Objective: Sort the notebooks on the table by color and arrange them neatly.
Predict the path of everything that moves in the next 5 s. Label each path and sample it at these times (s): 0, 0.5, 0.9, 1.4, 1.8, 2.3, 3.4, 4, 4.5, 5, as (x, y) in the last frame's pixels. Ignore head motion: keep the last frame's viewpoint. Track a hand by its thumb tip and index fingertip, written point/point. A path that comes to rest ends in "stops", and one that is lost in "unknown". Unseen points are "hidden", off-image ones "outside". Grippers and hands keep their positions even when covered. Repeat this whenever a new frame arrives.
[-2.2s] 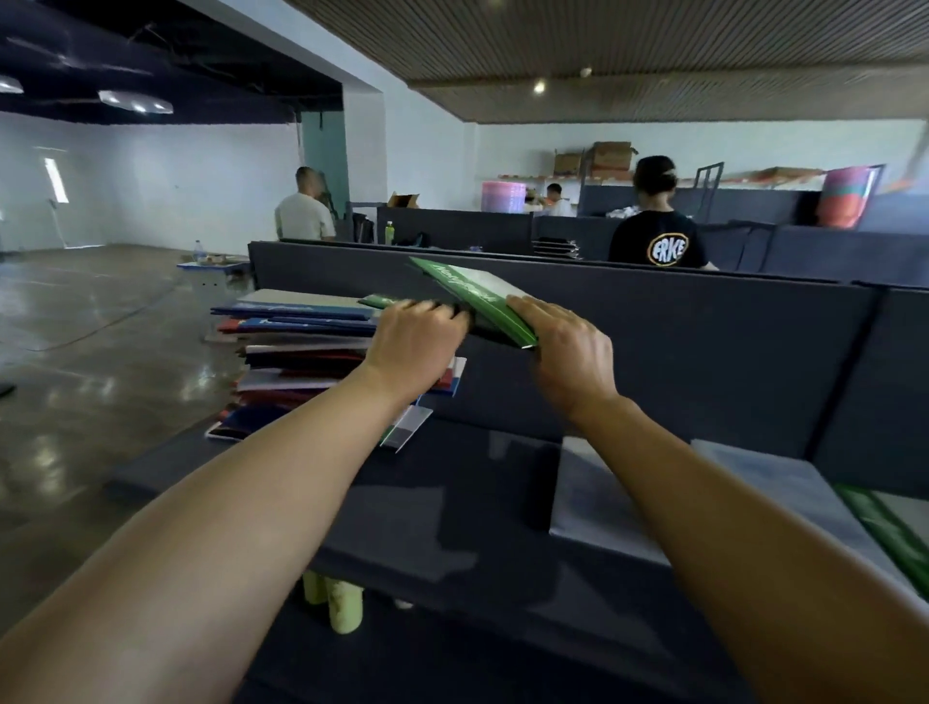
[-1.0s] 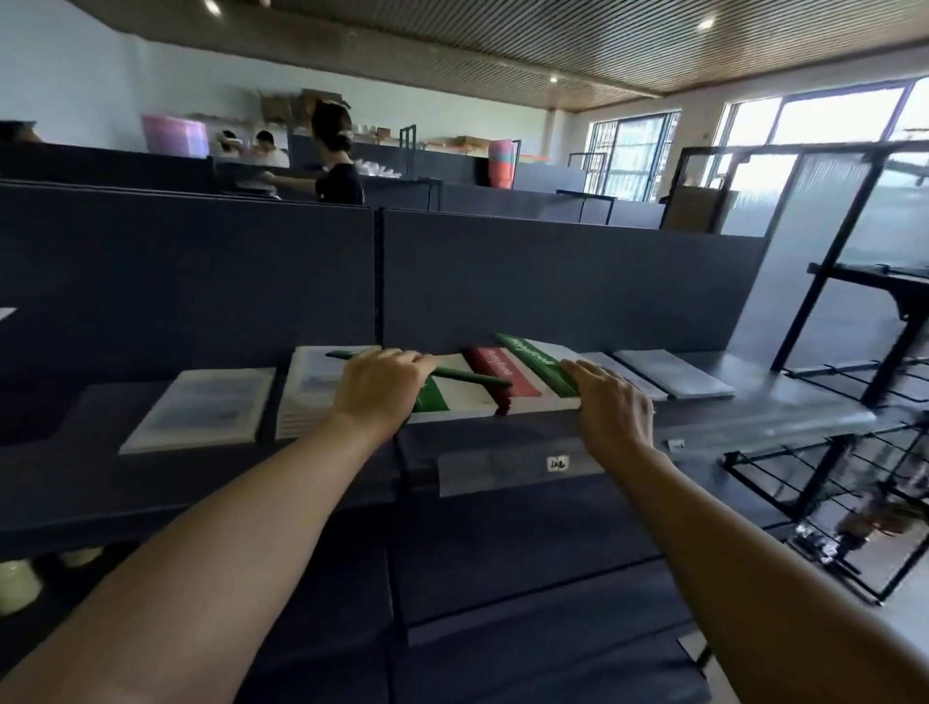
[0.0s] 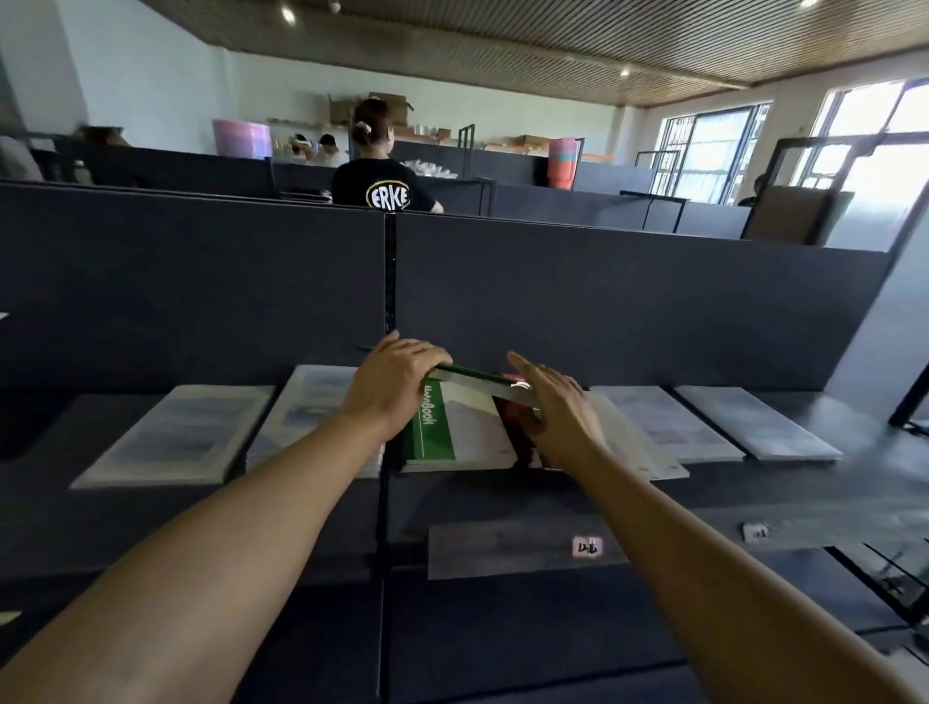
green and white notebook bunch: (617, 435) (617, 435) (617, 435) (595, 426) (536, 388) (506, 394) (456, 405) stops
green and white notebook: (462, 375) (461, 411) (459, 409) (480, 417) (440, 399) hidden hidden hidden hidden hidden
left hand: (416, 385)/(445, 363) (400, 394)/(427, 395) (421, 453)/(434, 430) (484, 404)/(468, 411) (503, 359)/(522, 397) (471, 420)/(465, 396) (462, 465)/(454, 432) (454, 475)/(449, 418) (447, 481)/(449, 422) (449, 472)/(449, 421)
right hand: (508, 401)/(513, 348) (478, 445)/(452, 416) (447, 461)/(445, 431) (571, 500)/(565, 418) (544, 439)/(528, 396) (530, 423)/(535, 399) (476, 428)/(494, 407) (475, 428)/(503, 403) (489, 409)/(497, 404) (491, 460)/(496, 416)

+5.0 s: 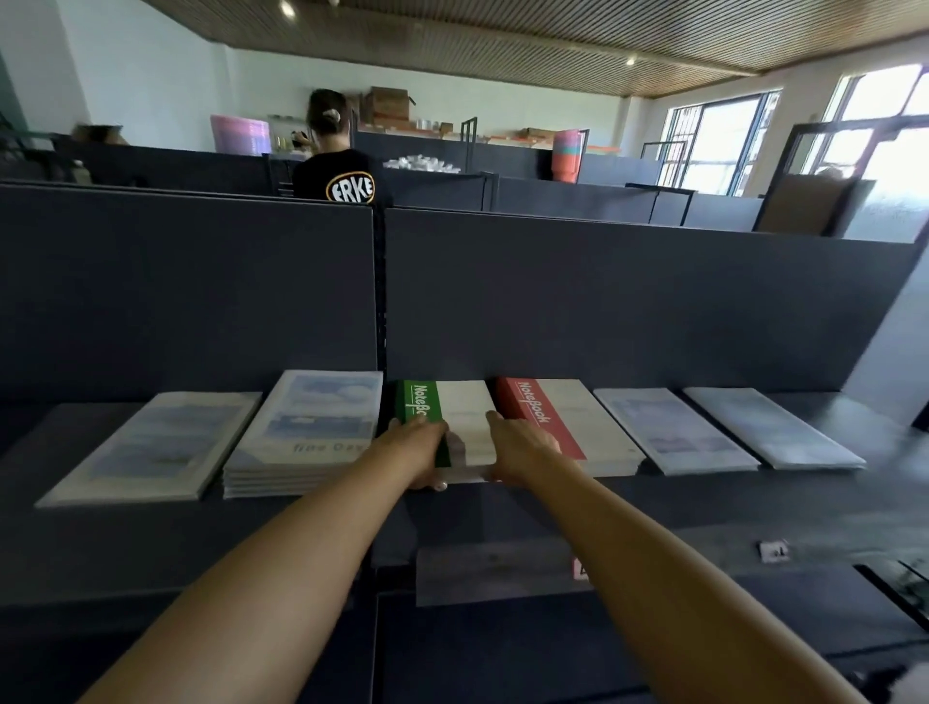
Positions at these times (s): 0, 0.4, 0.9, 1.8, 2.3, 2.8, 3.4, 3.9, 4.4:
left hand: (442, 484)/(444, 429) (446, 445)/(427, 406) (401, 437)/(377, 423) outside outside outside outside outside outside
right hand: (488, 471)/(493, 423) (469, 460)/(491, 419) (467, 444)/(483, 413) outside outside outside outside outside outside

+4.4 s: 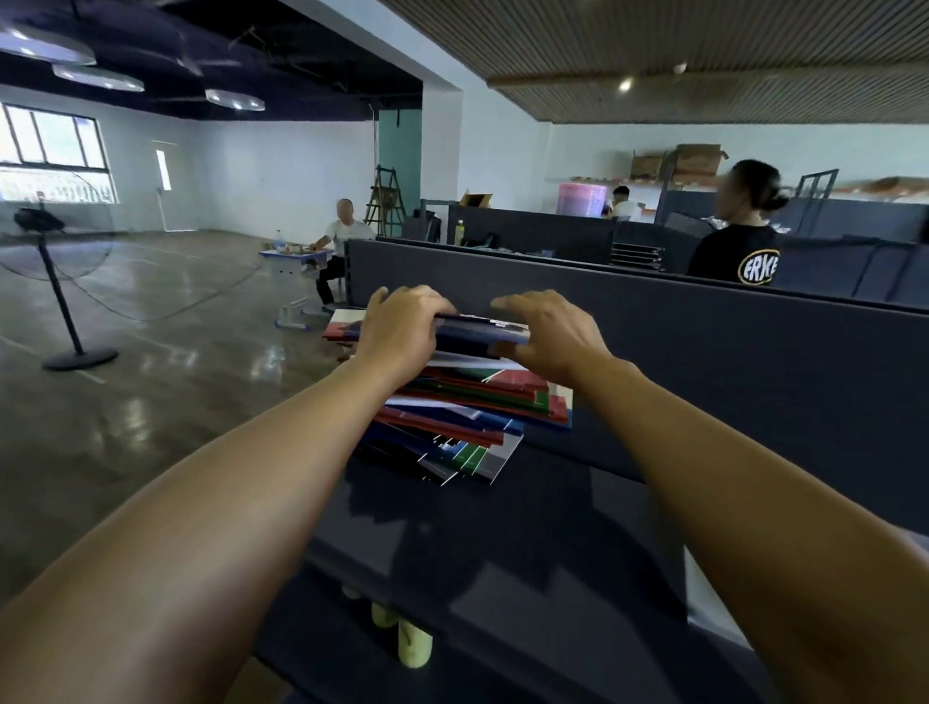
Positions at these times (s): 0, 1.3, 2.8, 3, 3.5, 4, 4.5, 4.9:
blue and white notebook: (467, 322) outside hidden hidden hidden hidden hidden hidden
left hand: (430, 314)/(454, 307) outside unknown
right hand: (486, 340)/(487, 298) outside unknown

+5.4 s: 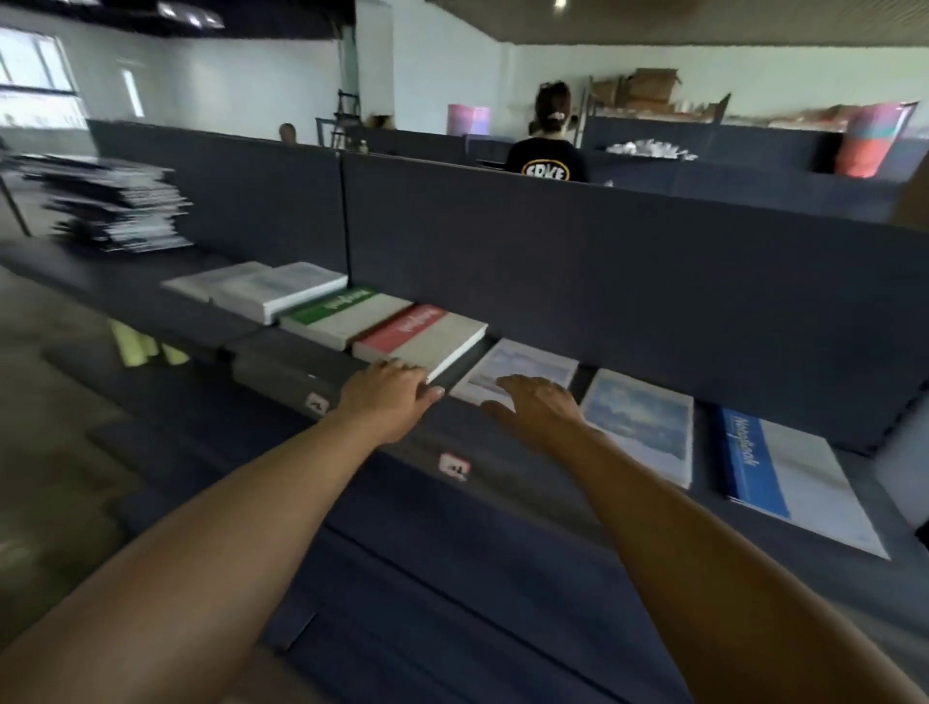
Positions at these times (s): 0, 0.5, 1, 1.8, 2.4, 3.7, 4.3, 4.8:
red and white notebook bunch: hidden hidden hidden hidden (18, 148) (38, 154) (43, 152) (57, 151)
left hand: (439, 383)/(422, 379) (163, 372)/(160, 370) (58, 327)/(49, 337) (72, 224)/(68, 230) (70, 177)/(71, 182) (75, 177)/(75, 181) (85, 180)/(87, 185) (110, 187)/(121, 191)
right hand: (483, 400)/(495, 378) (240, 374)/(267, 358) (142, 311)/(165, 296) (117, 207)/(137, 197) (105, 168)/(125, 159) (112, 167)/(110, 155) (121, 160)/(105, 141) (130, 163)/(119, 137)

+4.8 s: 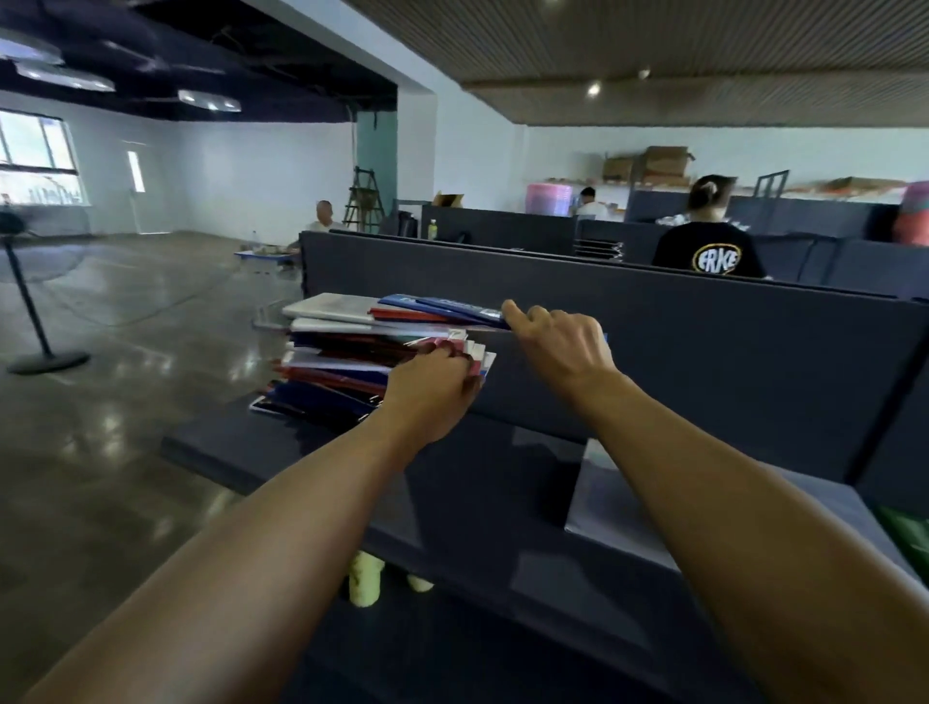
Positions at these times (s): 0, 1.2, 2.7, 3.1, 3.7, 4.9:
blue and white notebook bunch: (464, 309) (800, 494) outside hidden hidden outside
red and white notebook bunch: (414, 315) (591, 507) stops
left hand: (484, 367)/(472, 365) (858, 496)/(870, 537) outside outside outside outside
right hand: (536, 327)/(509, 283) (927, 572)/(897, 484) unknown

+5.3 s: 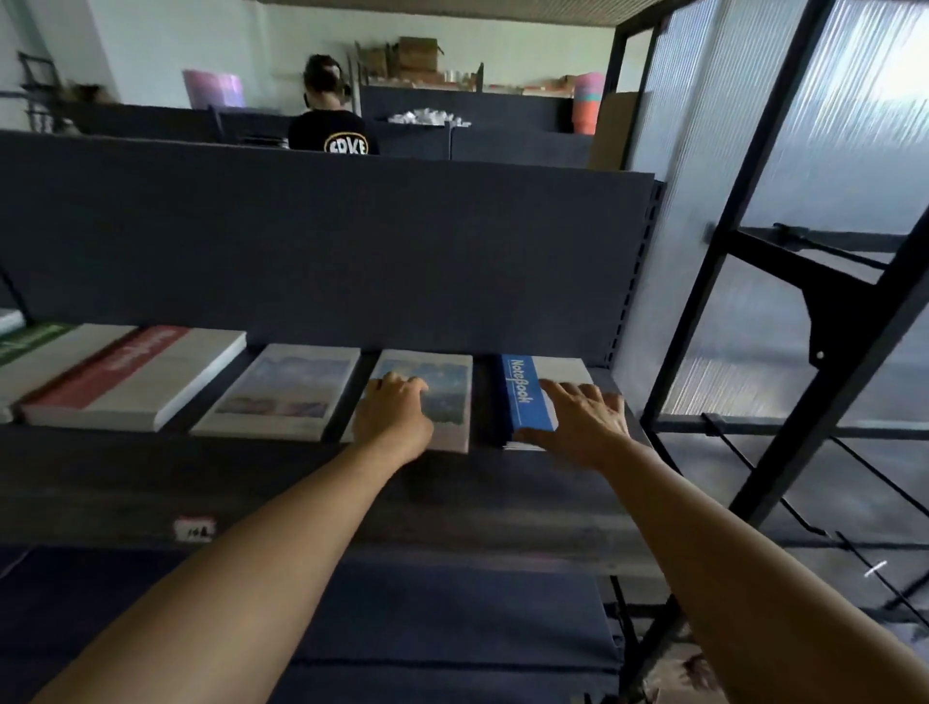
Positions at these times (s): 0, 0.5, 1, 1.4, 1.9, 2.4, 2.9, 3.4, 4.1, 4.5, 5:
left hand: (413, 410)/(426, 379) (137, 437)/(147, 401) outside outside outside outside outside outside outside outside outside
right hand: (515, 428)/(539, 373) (254, 404)/(277, 380) outside outside outside outside outside outside outside outside outside

